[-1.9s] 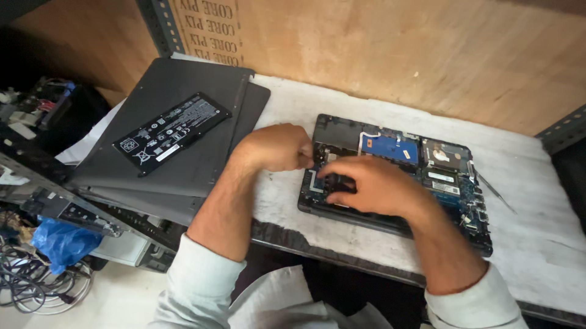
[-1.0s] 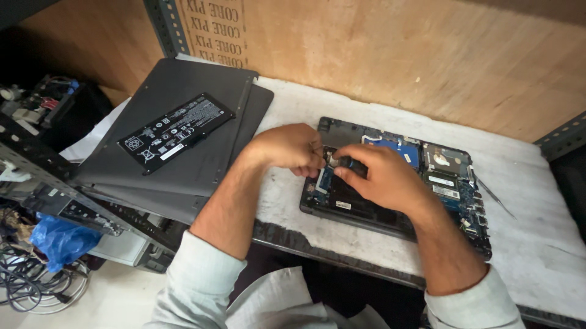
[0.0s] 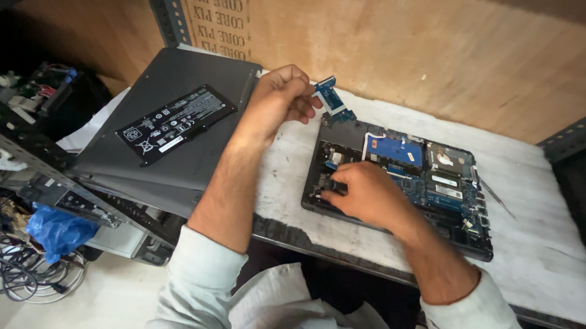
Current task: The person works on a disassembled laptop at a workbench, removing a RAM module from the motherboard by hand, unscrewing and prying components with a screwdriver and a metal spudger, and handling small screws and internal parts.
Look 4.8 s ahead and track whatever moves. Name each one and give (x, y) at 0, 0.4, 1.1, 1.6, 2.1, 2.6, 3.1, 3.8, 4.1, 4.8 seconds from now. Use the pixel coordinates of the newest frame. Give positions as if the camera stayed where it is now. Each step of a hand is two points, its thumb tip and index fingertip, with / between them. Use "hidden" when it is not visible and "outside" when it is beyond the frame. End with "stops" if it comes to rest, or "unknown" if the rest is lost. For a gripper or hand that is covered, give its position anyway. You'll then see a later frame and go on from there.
small blue circuit board: (332, 101) (316, 91) (293, 106) (291, 101) (298, 102) (299, 105) (301, 91) (315, 162) (316, 166) (316, 170)
black-handled screwdriver: (337, 186) (327, 189) (323, 191) (350, 164) (333, 194) (327, 196) (359, 158) (356, 166) stops
left hand: (304, 80)/(309, 88) (308, 80)/(321, 69) (299, 93)/(306, 87) (296, 74)/(305, 80) (304, 70)/(311, 81) (307, 73)/(314, 82) (320, 100)/(314, 92) (316, 184)/(322, 179) (314, 190)/(322, 183) (313, 195)/(323, 191)
right hand: (324, 198)/(339, 191) (320, 197)/(328, 188) (321, 198)/(315, 190) (339, 167)/(339, 157) (331, 204)/(319, 192) (324, 206)/(320, 193) (344, 162)/(346, 159) (362, 145)/(356, 155) (359, 146)/(354, 155) (363, 143)/(355, 154)

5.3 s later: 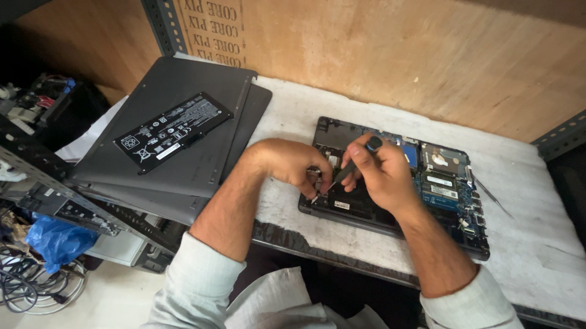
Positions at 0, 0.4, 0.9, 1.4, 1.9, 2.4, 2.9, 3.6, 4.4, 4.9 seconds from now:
small blue circuit board: (314, 174) (316, 174) (312, 162) (314, 123) (315, 130) hidden hidden hidden (325, 155) (306, 138)
black-handled screwdriver: (351, 167) (349, 165) (370, 149) (437, 117) (424, 133) (433, 136) stops
tiny white and silver laptop part: (315, 198) (319, 191) (324, 182) (335, 169) (351, 150) (386, 214) (380, 211) (364, 161) (377, 139) (367, 147)
left hand: (310, 201)/(319, 193) (311, 201)/(318, 190) (320, 182)/(320, 176) (330, 126)/(330, 127) (346, 150)/(342, 143) (355, 207)/(374, 202) (355, 201)/(368, 210) (329, 114)/(346, 125) (320, 168)/(338, 143) (309, 143)/(295, 133)
right hand: (355, 147)/(350, 159) (354, 147)/(348, 158) (387, 128)/(374, 139) (426, 116)/(433, 106) (430, 137)/(431, 131) (385, 206)/(391, 187) (384, 215)/(388, 203) (374, 166)/(375, 160) (386, 143)/(387, 139) (377, 150)/(377, 147)

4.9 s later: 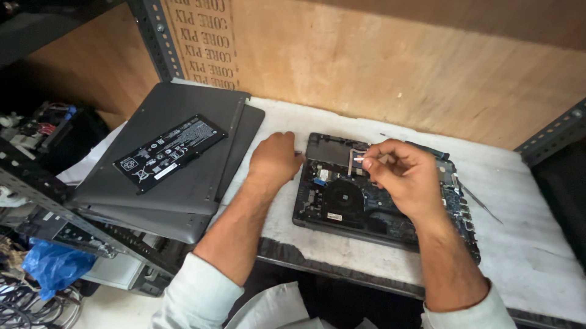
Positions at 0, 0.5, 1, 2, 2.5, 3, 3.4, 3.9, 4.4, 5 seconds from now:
small blue circuit board: (299, 154) (283, 156) stops
tiny white and silver laptop part: (358, 160) (353, 164) (354, 167) (352, 178) (348, 170) (349, 166) (350, 167) (347, 169) (347, 170) (347, 173)
left hand: (303, 158)/(289, 149) (316, 140)/(313, 134) (345, 166)/(351, 161) (345, 184)/(349, 172) (342, 171)/(342, 167) (341, 160)/(346, 162) (345, 164)/(343, 164) (341, 168)/(339, 167) (346, 162)/(347, 170) (341, 166)/(342, 178)
right hand: (367, 162)/(368, 159) (360, 165)/(360, 162) (363, 170)/(364, 166) (355, 180)/(362, 175) (350, 180)/(354, 173) (355, 172)/(355, 166) (355, 173)/(355, 168) (349, 173)/(355, 166) (350, 170)/(356, 166) (346, 176)/(353, 172)

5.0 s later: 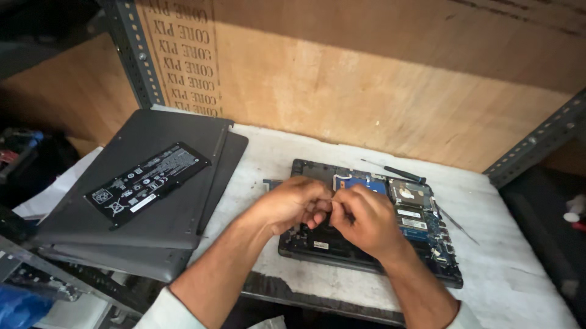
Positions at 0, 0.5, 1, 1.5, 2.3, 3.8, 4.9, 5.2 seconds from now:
tiny white and silver laptop part: (331, 199) (333, 177) (327, 169) (333, 177) (340, 192) (344, 188) stops
left hand: (325, 192)/(326, 203) (325, 177)/(328, 181) (319, 167)/(324, 173) (324, 174)/(327, 181) (335, 190)/(336, 195) (336, 189)/(343, 189) (337, 185)/(348, 188) (334, 183)/(346, 186)
right hand: (331, 203)/(338, 198) (290, 297)/(290, 291) (317, 227)/(310, 230) (335, 212)/(334, 215) (346, 196)/(345, 187) (351, 191)/(351, 192) (355, 189)/(356, 187) (352, 191)/(354, 185)

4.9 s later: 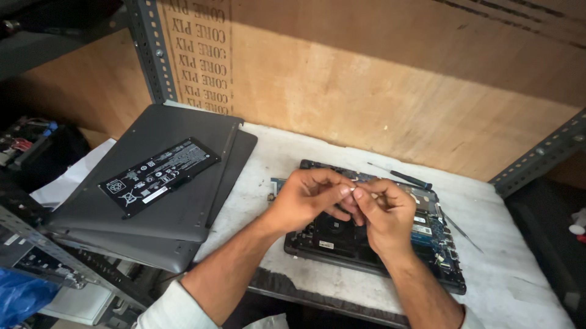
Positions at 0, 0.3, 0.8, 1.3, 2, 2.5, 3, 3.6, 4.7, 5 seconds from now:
tiny white and silver laptop part: (353, 189) (349, 189) (349, 195) (348, 194) (344, 195) (340, 199) (347, 196) (348, 195) (340, 192) (346, 190)
left hand: (343, 187)/(353, 190) (341, 184)/(352, 188) (341, 193)/(348, 194) (341, 192)/(348, 193) (339, 189)/(344, 197) (339, 191)/(338, 201) (342, 194)/(341, 196) (343, 190)/(346, 195) (337, 182)/(340, 189) (340, 180)/(342, 188)
right hand: (361, 192)/(361, 190) (358, 193)/(359, 187) (356, 198)/(358, 196) (349, 199)/(355, 200) (348, 199)/(350, 201) (346, 204)/(347, 204) (354, 197)/(354, 191) (357, 197)/(353, 191) (347, 189)/(348, 182) (351, 186)/(352, 180)

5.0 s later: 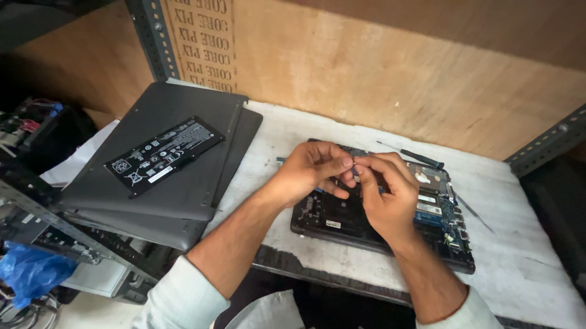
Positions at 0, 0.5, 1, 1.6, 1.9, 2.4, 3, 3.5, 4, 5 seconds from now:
tiny white and silver laptop part: (354, 169) (356, 166) (353, 166) (347, 163) (348, 163) (353, 182) (321, 227) (318, 230) (315, 230) hidden
left hand: (348, 159)/(350, 167) (350, 160)/(356, 163) (350, 164)/(353, 168) (342, 160)/(344, 164) (344, 162)/(344, 168) (339, 170)/(338, 168) (280, 233)/(280, 226) (273, 238)/(299, 219) (280, 233)/(293, 219) (282, 227)/(290, 217)
right hand: (359, 165)/(360, 159) (364, 166)/(361, 158) (356, 168)/(358, 162) (351, 170)/(353, 159) (352, 169)/(355, 161) (358, 186)/(361, 177) (324, 233)/(323, 226) (323, 235)/(320, 229) (322, 236)/(321, 229) (324, 232)/(313, 228)

